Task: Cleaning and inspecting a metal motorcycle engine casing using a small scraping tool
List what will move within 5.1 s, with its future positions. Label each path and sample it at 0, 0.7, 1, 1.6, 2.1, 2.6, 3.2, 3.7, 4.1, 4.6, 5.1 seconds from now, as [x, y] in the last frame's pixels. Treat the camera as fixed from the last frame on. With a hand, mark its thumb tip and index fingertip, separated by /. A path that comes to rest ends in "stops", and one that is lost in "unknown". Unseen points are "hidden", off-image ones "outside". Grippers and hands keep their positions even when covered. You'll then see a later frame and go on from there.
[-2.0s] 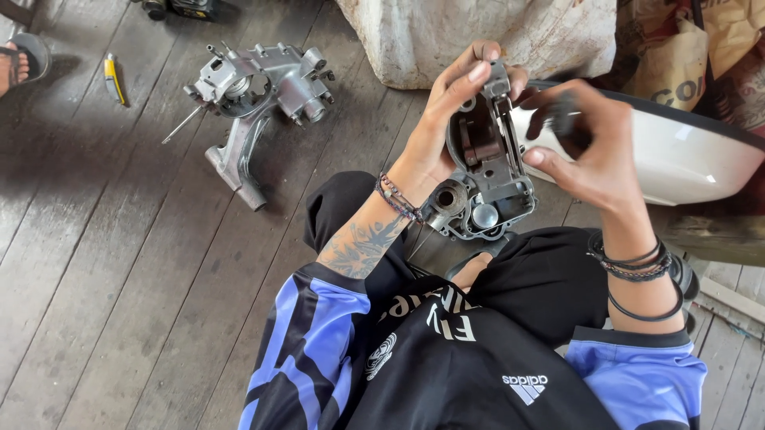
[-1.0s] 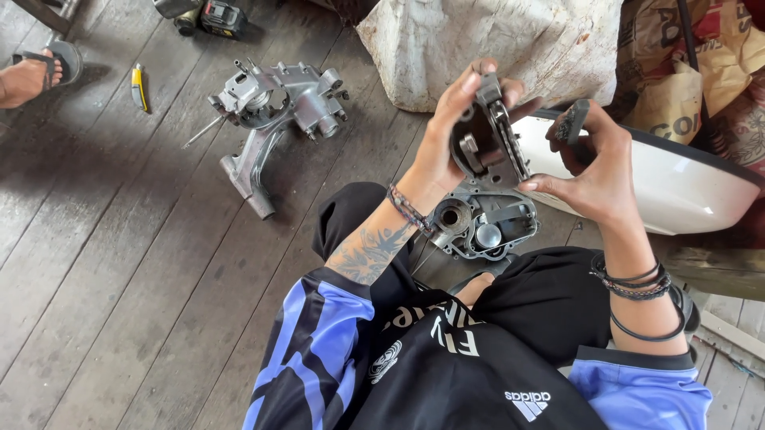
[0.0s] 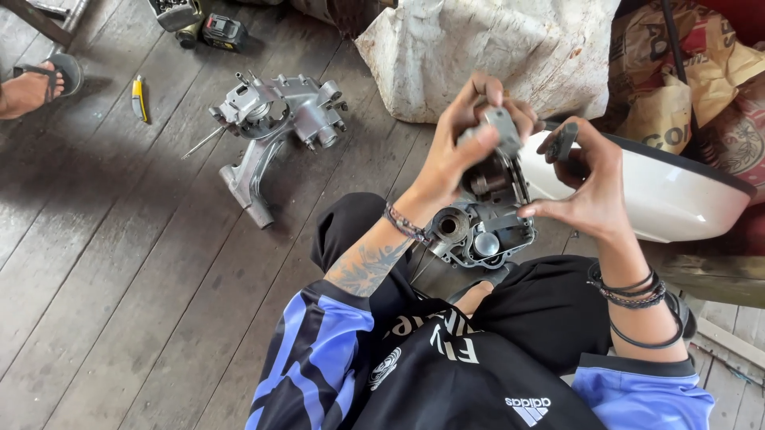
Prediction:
small grey metal engine casing: [496, 162] [515, 170] [490, 152] [491, 158] [493, 157] [494, 154] [497, 155] [497, 153] [494, 151] [516, 171] [499, 151]
black-handled scraping brush: [565, 150] [580, 138] [582, 139] [576, 146] [569, 148] [569, 146] [572, 147] [579, 148] [564, 142] [568, 138] [571, 140]
left hand: [498, 133]/[498, 111] [534, 163]/[520, 133] [478, 92]/[497, 97] [490, 109]/[502, 105] [486, 100]/[506, 102] [484, 99]/[497, 104] [483, 94]/[503, 105] [489, 103]/[500, 104] [475, 94]/[497, 95] [518, 124]/[517, 118] [478, 93]/[496, 108]
right hand: [524, 214]/[549, 156] [538, 184]/[564, 139] [539, 186]/[570, 128] [525, 192]/[568, 124] [525, 190]/[560, 128] [529, 185]/[558, 127] [530, 188]/[562, 132] [535, 199]/[567, 132] [529, 194]/[558, 134] [534, 177]/[562, 124] [530, 195]/[564, 117]

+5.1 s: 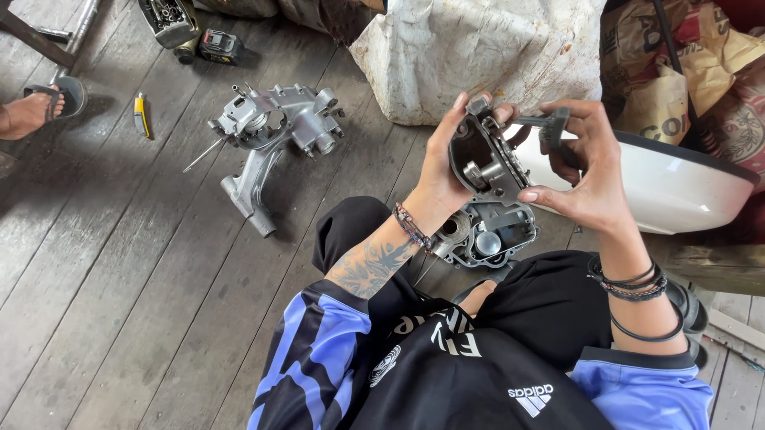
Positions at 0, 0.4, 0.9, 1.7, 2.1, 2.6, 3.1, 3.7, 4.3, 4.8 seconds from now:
small grey metal engine casing: [488, 152] [508, 175] [488, 158] [499, 171] [494, 165] [501, 177] [501, 179] [504, 178] [506, 192] [495, 180]
black-handled scraping brush: [557, 137] [577, 133] [559, 143] [570, 152] [562, 155] [604, 147] [562, 161] [567, 164] [652, 140] [554, 170]
left hand: [464, 96]/[482, 110] [518, 130]/[505, 124] [471, 103]/[482, 117] [504, 117]/[498, 128] [486, 109]/[495, 117] [512, 125]/[499, 130] [511, 131]/[513, 129] [524, 132]/[508, 135] [532, 159]/[519, 146] [516, 131]/[506, 132]
right hand: [520, 193]/[550, 116] [552, 184]/[570, 105] [523, 201]/[547, 117] [531, 192]/[559, 124] [526, 204]/[551, 120] [566, 198]/[594, 113] [525, 233]/[551, 117] [525, 204]/[553, 123] [606, 145]/[664, 93] [521, 208]/[546, 124]

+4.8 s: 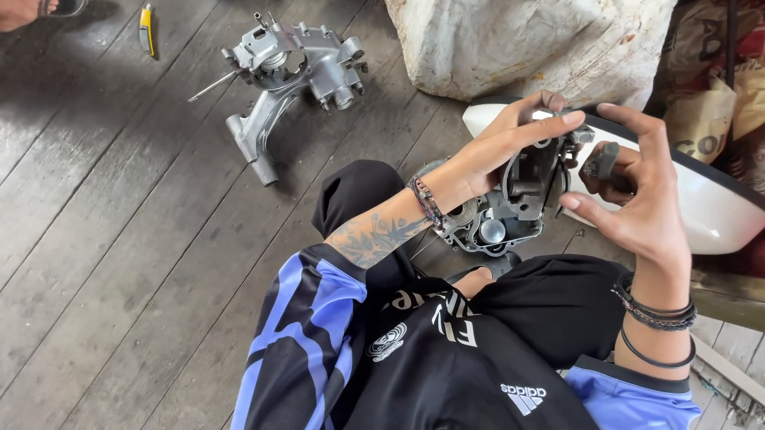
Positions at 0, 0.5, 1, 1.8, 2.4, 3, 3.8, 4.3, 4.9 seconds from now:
small grey metal engine casing: [538, 167] [536, 180] [531, 168] [532, 162] [531, 182] [555, 152] [563, 157] [559, 136] [519, 94]
black-handled scraping brush: [604, 167] [647, 199] [654, 168] [582, 168] [653, 170] [615, 164] [622, 175] [612, 166] [563, 161]
left hand: [578, 117]/[560, 116] [573, 134]/[572, 133] [562, 118]/[572, 121] [559, 92]/[569, 103] [568, 127]/[582, 140] [563, 85]/[591, 84] [578, 104]/[609, 95] [553, 86]/[586, 100] [525, 62]/[538, 39]
right hand: [557, 202]/[606, 115] [656, 149]/[653, 144] [625, 189]/[636, 166] [531, 214]/[593, 114] [603, 166]/[626, 172] [548, 211]/[586, 110] [548, 207]/[574, 132] [535, 186]/[585, 105] [569, 171]/[574, 144]

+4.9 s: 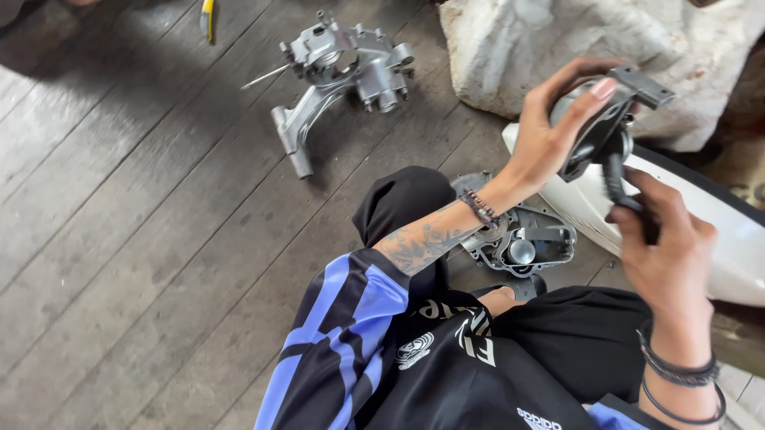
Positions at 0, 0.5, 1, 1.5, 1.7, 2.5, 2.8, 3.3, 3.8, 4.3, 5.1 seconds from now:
small grey metal engine casing: [594, 122] [586, 140] [578, 165] [585, 190] [572, 172] [578, 182] [578, 176] [570, 157] [582, 178] [568, 157] [587, 158]
black-handled scraping brush: [624, 193] [567, 219] [542, 237] [552, 245] [529, 244] [540, 235] [531, 239] [544, 260] [562, 222] [546, 220] [548, 224]
left hand: [608, 91]/[623, 69] [603, 109]/[623, 111] [592, 133]/[612, 146] [614, 166]/[622, 182] [594, 128]/[611, 148] [608, 168]/[620, 168] [603, 151]/[612, 162] [585, 113]/[591, 133] [599, 132]/[601, 156] [583, 114]/[589, 132] [611, 132]/[620, 140]
right hand: [628, 204]/[638, 178] [567, 248]/[574, 219] [538, 260]/[539, 245] [547, 258]/[551, 244] [527, 269]/[530, 258] [533, 248]/[537, 236] [527, 256]/[530, 248] [534, 276]/[542, 261] [551, 237]/[552, 232] [535, 240]/[537, 238] [539, 254]/[555, 234]

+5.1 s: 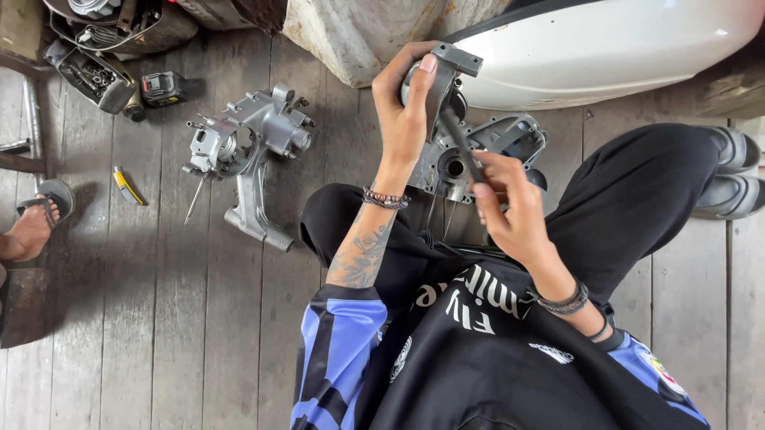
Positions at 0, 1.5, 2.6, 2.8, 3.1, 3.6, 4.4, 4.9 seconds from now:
small grey metal engine casing: [435, 90] [446, 102] [442, 100] [453, 108] [455, 111] [459, 104] [455, 100] [465, 102]
black-handled scraping brush: [466, 155] [475, 158] [460, 172] [472, 157] [474, 157] [468, 165] [467, 165] [481, 167]
left hand: [430, 57]/[449, 53] [425, 74]/[452, 66] [423, 70]/[448, 68] [437, 74]/[462, 74] [447, 75]/[472, 89] [454, 78]/[473, 79] [450, 75]/[470, 77] [472, 83]/[488, 86]
right hand: [480, 184]/[477, 158] [488, 179]/[487, 174] [473, 187]/[468, 188] [481, 178]/[478, 177] [486, 174]/[482, 173] [477, 183]/[477, 181] [478, 182]/[480, 182] [499, 185]/[498, 183]

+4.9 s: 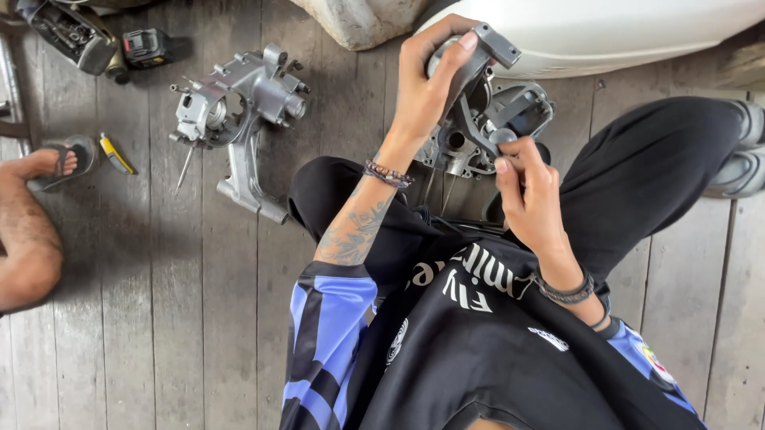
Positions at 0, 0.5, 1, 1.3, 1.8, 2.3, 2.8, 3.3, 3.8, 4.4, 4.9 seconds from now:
small grey metal engine casing: [467, 64] [496, 76] [505, 99] [510, 95] [514, 88] [493, 88] [489, 88] [491, 96] [488, 88] [488, 84] [478, 91]
black-handled scraping brush: [483, 139] [518, 138] [624, 123] [537, 150] [541, 134] [637, 129] [510, 135] [515, 130] [521, 126] [528, 120] [534, 127]
left hand: [476, 42]/[494, 47] [512, 48]/[518, 58] [519, 48]/[528, 70] [525, 53]/[524, 72] [519, 42]/[525, 64] [496, 33]/[515, 54] [492, 33]/[510, 56] [491, 37]/[510, 61] [486, 32]/[509, 51] [482, 38]/[507, 52] [485, 118]/[508, 62]
right hand: [501, 159]/[500, 157] [518, 150]/[522, 145] [623, 156]/[620, 136] [552, 167]/[540, 152] [552, 156]/[539, 141] [629, 166]/[617, 150] [522, 152]/[505, 143] [527, 151]/[510, 144] [526, 147]/[507, 137] [529, 143]/[519, 130] [549, 143]/[535, 141]

